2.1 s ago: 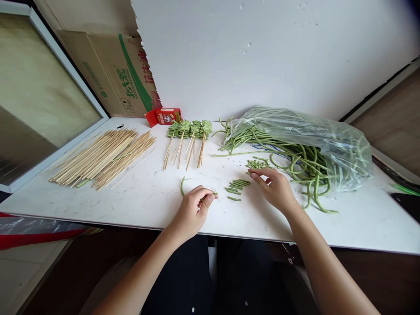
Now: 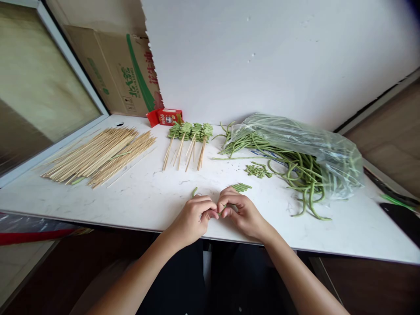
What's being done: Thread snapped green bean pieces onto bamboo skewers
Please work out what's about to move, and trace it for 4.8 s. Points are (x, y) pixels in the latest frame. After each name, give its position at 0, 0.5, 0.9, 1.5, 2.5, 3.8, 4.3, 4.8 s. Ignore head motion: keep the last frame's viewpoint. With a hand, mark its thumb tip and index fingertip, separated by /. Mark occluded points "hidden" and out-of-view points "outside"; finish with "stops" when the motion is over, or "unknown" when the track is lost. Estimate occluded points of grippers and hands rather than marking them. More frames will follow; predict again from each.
green bean: (206, 205) (199, 197) (197, 205) (210, 203) (202, 207) (205, 203) (212, 204) (212, 205)
left hand: (213, 209)/(216, 219) (209, 198)/(215, 193) (212, 204)/(214, 189) (216, 204)/(216, 204) (212, 204)/(214, 210) (212, 203)/(219, 201) (217, 207)/(219, 195) (218, 205)/(216, 209)
right hand: (218, 207)/(219, 216) (251, 176)/(246, 175) (239, 184)/(235, 181) (222, 200)/(224, 205) (223, 203)/(223, 202) (248, 178)/(242, 182) (222, 201)/(219, 203) (220, 201)/(218, 205)

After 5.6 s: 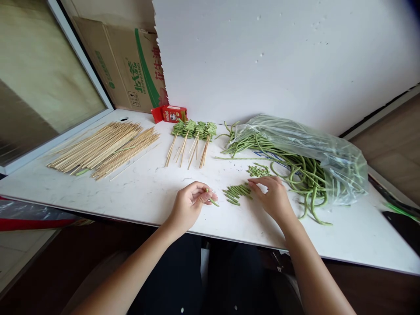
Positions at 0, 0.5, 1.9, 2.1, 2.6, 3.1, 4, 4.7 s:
left hand: (213, 191)/(210, 194) (214, 191)/(209, 192) (217, 202)/(217, 193) (218, 205)/(218, 193) (220, 204)/(220, 195) (214, 201)/(218, 206) (212, 198)/(215, 197) (170, 172)/(171, 168)
right hand: (250, 181)/(247, 182) (223, 204)/(221, 200) (256, 176)/(256, 174) (258, 176)/(260, 169) (223, 197)/(222, 197) (221, 202)/(220, 206) (233, 188)/(230, 184) (234, 188)/(233, 185)

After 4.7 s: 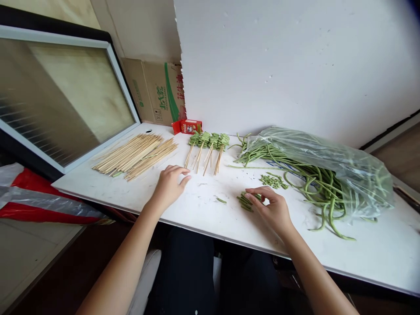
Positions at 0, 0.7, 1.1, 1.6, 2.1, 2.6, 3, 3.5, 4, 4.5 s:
bamboo skewer: hidden hidden hidden (169, 156) (219, 183) (231, 195) (230, 200) stops
short green bean piece: (253, 194) (275, 186) (278, 185) (279, 186) (276, 184) (273, 199) (265, 199) (270, 195) (268, 197) (266, 197)
left hand: (189, 177)/(190, 174) (153, 173)/(154, 171) (151, 174)/(151, 176) (157, 167)/(160, 161) (190, 197)/(198, 198) (200, 205)/(203, 207) (201, 207)/(204, 209) (206, 200)/(205, 207) stops
right hand: (247, 194)/(246, 192) (269, 183)/(269, 186) (273, 182)/(273, 185) (275, 185)/(275, 181) (280, 182)/(276, 178) (275, 200)/(268, 193) (270, 203)/(265, 194) (273, 201)/(270, 193) (271, 200)/(265, 197) (270, 201)/(266, 197)

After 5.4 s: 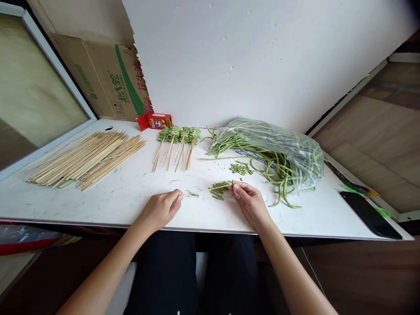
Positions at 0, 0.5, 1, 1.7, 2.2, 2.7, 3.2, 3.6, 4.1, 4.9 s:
bamboo skewer: (205, 191) (205, 190) (205, 192) (205, 193) (207, 194) (207, 194) (208, 193) (211, 196) (211, 198) (209, 190)
short green bean piece: (233, 184) (233, 183) (233, 185) (233, 186) (233, 189) (227, 191) (231, 189) (224, 194) (219, 196) (215, 191)
left hand: (180, 198)/(179, 202) (180, 198)/(179, 203) (175, 200)/(183, 202) (173, 200)/(182, 203) (172, 201)/(181, 203) (175, 200)/(182, 202) (173, 199)/(182, 201) (174, 203)/(182, 207) (171, 209)/(182, 211) (182, 202)/(184, 204)
right hand: (235, 186)/(233, 183) (234, 186)/(234, 185) (233, 187)/(233, 188) (231, 190)/(232, 189) (230, 191)/(231, 190) (225, 193)/(226, 192) (231, 189)/(231, 190) (223, 194)/(223, 193) (219, 198)/(219, 198) (218, 196)/(218, 193)

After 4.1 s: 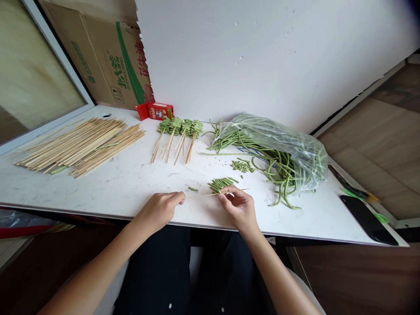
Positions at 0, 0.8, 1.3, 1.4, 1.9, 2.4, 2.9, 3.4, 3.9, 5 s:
green bean: (193, 189) (193, 189) (193, 189) (193, 189) (230, 172) (229, 174) stops
bamboo skewer: (211, 194) (209, 185) (194, 172) (193, 171) (198, 177) (201, 181) (201, 182) (200, 182) (200, 182) (200, 185)
short green bean piece: (219, 192) (216, 186) (197, 171) (196, 171) (200, 176) (203, 181) (203, 182) (203, 181) (203, 181) (204, 185)
left hand: (169, 202)/(180, 206) (180, 196)/(182, 199) (163, 186)/(170, 187) (164, 184)/(170, 187) (169, 187)/(174, 190) (169, 191)/(175, 193) (171, 190)/(175, 193) (172, 190)/(176, 193) (171, 189)/(175, 193) (162, 196)/(174, 197)
right hand: (219, 195)/(220, 195) (218, 192)/(218, 189) (195, 191)/(192, 186) (195, 189)/(193, 190) (231, 172)/(227, 172) (230, 175)/(227, 174) (229, 175)/(227, 175) (229, 176)/(226, 175) (228, 176)/(227, 175) (227, 180)/(227, 181)

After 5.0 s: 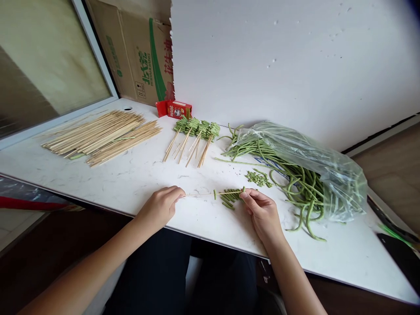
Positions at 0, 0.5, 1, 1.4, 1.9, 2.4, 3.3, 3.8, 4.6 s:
green bean: (242, 190) (240, 192) (230, 198) (220, 201) (215, 182) (219, 181) (222, 187) stops
bamboo skewer: (211, 194) (211, 196) (213, 199) (213, 202) (211, 183) (215, 181) (220, 188) stops
short green bean piece: (215, 194) (213, 196) (215, 199) (218, 201) (211, 183) (217, 181) (219, 188) stops
short green bean piece: hidden hidden hidden hidden hidden (228, 202) (252, 186) stops
left hand: (169, 199)/(181, 202) (168, 200)/(183, 202) (170, 200)/(184, 204) (173, 200)/(185, 206) (176, 191)/(184, 194) (180, 191)/(191, 191) (189, 190)/(193, 193) stops
right hand: (242, 193)/(241, 194) (240, 195)/(239, 196) (228, 200)/(227, 202) (219, 205)/(219, 204) (236, 199)/(235, 203) (229, 203)/(227, 204) (257, 186)/(248, 186) (256, 187)/(246, 189) (254, 188)/(246, 190)

